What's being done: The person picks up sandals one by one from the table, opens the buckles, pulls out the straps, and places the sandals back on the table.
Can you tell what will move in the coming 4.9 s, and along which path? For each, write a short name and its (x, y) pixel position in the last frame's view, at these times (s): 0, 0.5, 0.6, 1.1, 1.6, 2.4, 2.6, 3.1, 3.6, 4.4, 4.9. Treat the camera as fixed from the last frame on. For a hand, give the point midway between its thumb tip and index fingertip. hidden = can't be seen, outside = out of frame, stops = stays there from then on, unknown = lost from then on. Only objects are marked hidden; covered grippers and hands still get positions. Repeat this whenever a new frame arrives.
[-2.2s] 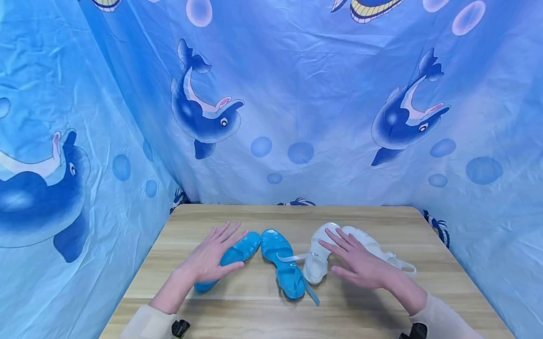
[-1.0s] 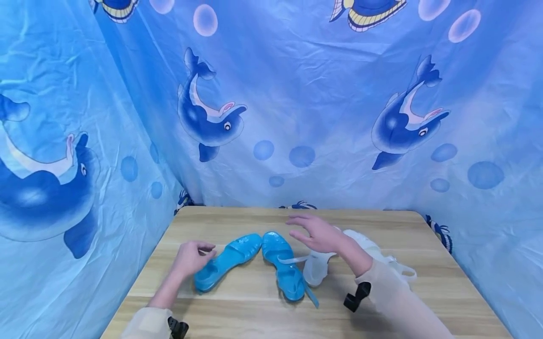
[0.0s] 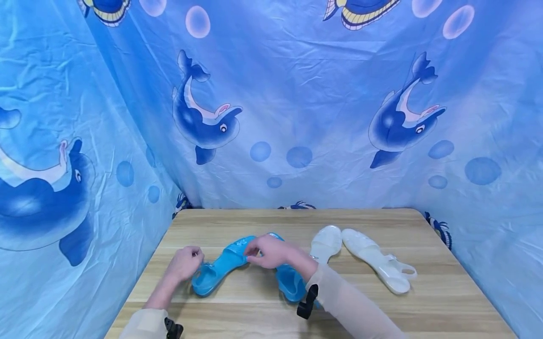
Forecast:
left hand: (196, 261) (198, 268) (199, 267) (201, 267) (202, 265) (207, 272) stops
right hand: (239, 259) (207, 265) (202, 267) (203, 271) (207, 271) (206, 274) (208, 273) (206, 271) (210, 275) (209, 274) (207, 270)

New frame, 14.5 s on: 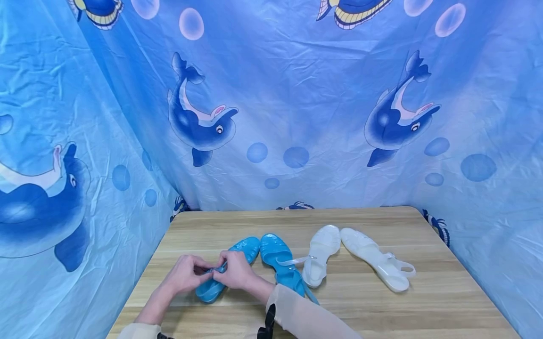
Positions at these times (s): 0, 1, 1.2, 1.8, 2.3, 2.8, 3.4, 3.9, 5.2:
left hand: (209, 273) (208, 273) (209, 273) (208, 273) (207, 273) (207, 272) (205, 263) (206, 257) (213, 274)
right hand: (209, 274) (208, 273) (206, 273) (206, 274) (206, 272) (208, 274) (204, 265) (206, 256) (211, 276)

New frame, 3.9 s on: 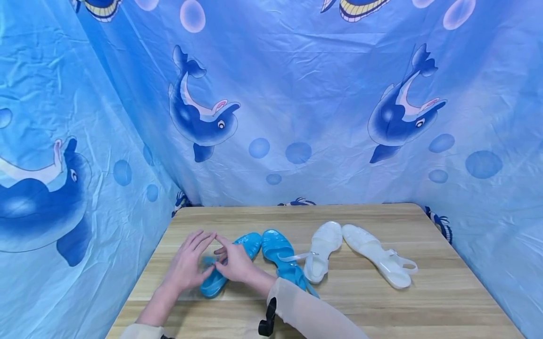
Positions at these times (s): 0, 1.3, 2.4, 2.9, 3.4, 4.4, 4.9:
left hand: (208, 253) (215, 270) stops
right hand: (207, 252) (213, 272) stops

